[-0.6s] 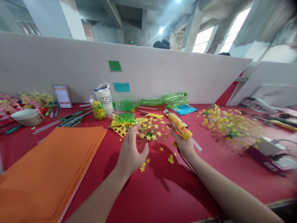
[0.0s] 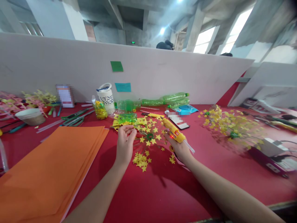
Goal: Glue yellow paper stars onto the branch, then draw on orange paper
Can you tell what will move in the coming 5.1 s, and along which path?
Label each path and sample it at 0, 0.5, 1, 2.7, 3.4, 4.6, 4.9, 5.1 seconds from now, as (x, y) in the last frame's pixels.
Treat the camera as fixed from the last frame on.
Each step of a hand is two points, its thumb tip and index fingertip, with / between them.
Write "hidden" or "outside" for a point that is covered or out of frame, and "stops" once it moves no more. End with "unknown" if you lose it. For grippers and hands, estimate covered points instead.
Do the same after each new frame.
yellow hot glue gun: (173, 131) (170, 133) (173, 131) (190, 123) (187, 126) (172, 153) (167, 161) (168, 162)
left hand: (135, 130)/(132, 127) (131, 128)/(131, 127) (127, 125)/(127, 124) (127, 125)/(123, 124) (145, 167)/(145, 170) (147, 159)/(152, 156) (150, 160)/(154, 159) (151, 160)/(155, 159)
right hand: (167, 134)/(165, 131) (163, 137)/(162, 133) (165, 136)/(164, 133) (180, 126)/(176, 127) (177, 129)/(175, 134) (161, 157)/(161, 151) (158, 162)/(160, 158) (161, 160)/(162, 159)

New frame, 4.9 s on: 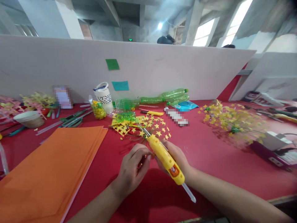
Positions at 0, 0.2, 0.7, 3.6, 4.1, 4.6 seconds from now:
yellow hot glue gun: (166, 159) (167, 160) (161, 169) hidden (161, 153) (171, 148)
yellow paper star: (141, 165) hidden hidden (137, 139) (137, 139) (148, 150)
left hand: (148, 159)/(152, 157) (149, 158)/(153, 158) (150, 156)/(150, 160) (136, 142)/(137, 142) (134, 142)/(137, 143) (147, 150)/(144, 157)

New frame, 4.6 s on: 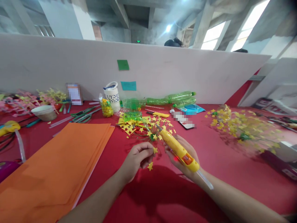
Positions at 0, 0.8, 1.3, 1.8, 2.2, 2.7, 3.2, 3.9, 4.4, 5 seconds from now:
yellow hot glue gun: (179, 150) (178, 148) (178, 148) (174, 148) (172, 148) (171, 147) (183, 158) (188, 148) (198, 135) (196, 131)
yellow paper star: (155, 150) hidden hidden hidden hidden hidden hidden (163, 146) stops
left hand: (154, 150)/(152, 157) (159, 156)/(161, 155) (169, 155)/(166, 144) (167, 154)/(166, 146) (167, 156)/(167, 147) (166, 156)/(167, 147) (167, 155)/(166, 147) (164, 155)/(163, 145) (158, 159)/(159, 153) (192, 181)/(186, 157)

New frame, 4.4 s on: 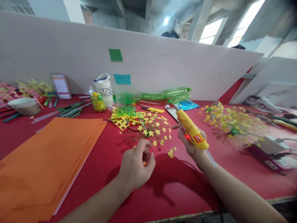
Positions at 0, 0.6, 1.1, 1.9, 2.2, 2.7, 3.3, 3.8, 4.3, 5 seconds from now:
yellow hot glue gun: (191, 130) (189, 125) (186, 126) (185, 129) (184, 132) (171, 155) (165, 160) (167, 155) (163, 155) (162, 155)
yellow paper star: hidden hidden hidden hidden hidden (150, 157) (143, 147) (137, 139) stops
left hand: (151, 155)/(152, 148) (184, 175)/(179, 152) (163, 170)/(157, 149) (157, 167)/(160, 163) (148, 161)/(155, 159) (151, 157)/(150, 151) (151, 158)/(150, 161) (135, 141)/(136, 143) stops
right hand: (178, 131)/(177, 129) (179, 127)/(175, 128) (176, 128)/(174, 130) (174, 131)/(173, 131) (172, 134)/(171, 131) (160, 156)/(165, 153) (156, 162)/(159, 158) (158, 160)/(159, 156) (155, 160)/(162, 161) (154, 159)/(161, 161)

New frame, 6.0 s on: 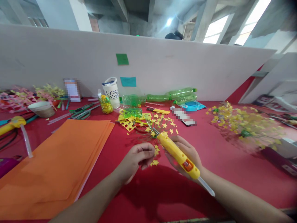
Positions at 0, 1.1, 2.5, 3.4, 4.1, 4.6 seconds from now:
yellow hot glue gun: (178, 155) (174, 149) (168, 148) (173, 158) (175, 159) (191, 126)
yellow paper star: (156, 149) (153, 141) hidden (154, 146) (156, 146) (153, 142)
left hand: (155, 152)/(153, 156) (151, 144)/(153, 143) (154, 147)/(158, 146) (155, 147)/(158, 147) (154, 146)/(157, 147) (147, 145)/(151, 142)
right hand: (168, 155)/(167, 152) (166, 149)/(166, 148) (163, 147)/(166, 145) (165, 154)/(164, 153) (166, 152)/(165, 152) (180, 129)/(180, 123)

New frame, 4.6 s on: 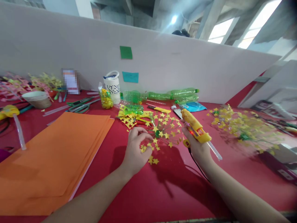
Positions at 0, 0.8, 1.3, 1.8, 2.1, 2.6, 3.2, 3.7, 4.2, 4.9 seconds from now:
yellow hot glue gun: (195, 126) (188, 123) (184, 123) (185, 124) (186, 124) (196, 147) (169, 166) (171, 163) (177, 154) (171, 155)
yellow paper star: hidden hidden hidden hidden hidden (159, 154) hidden hidden (152, 142) (147, 135)
left hand: (148, 144)/(153, 141) (150, 144)/(154, 146) (146, 147)/(151, 141) (154, 165)/(152, 165) (153, 163)/(151, 165) (158, 155)/(156, 158) (159, 157)/(158, 164) (159, 156)/(159, 161) (152, 144)/(151, 149) (145, 139)/(146, 142)
right hand: (184, 129)/(183, 123) (180, 126)/(181, 125) (176, 127)/(176, 124) unknown

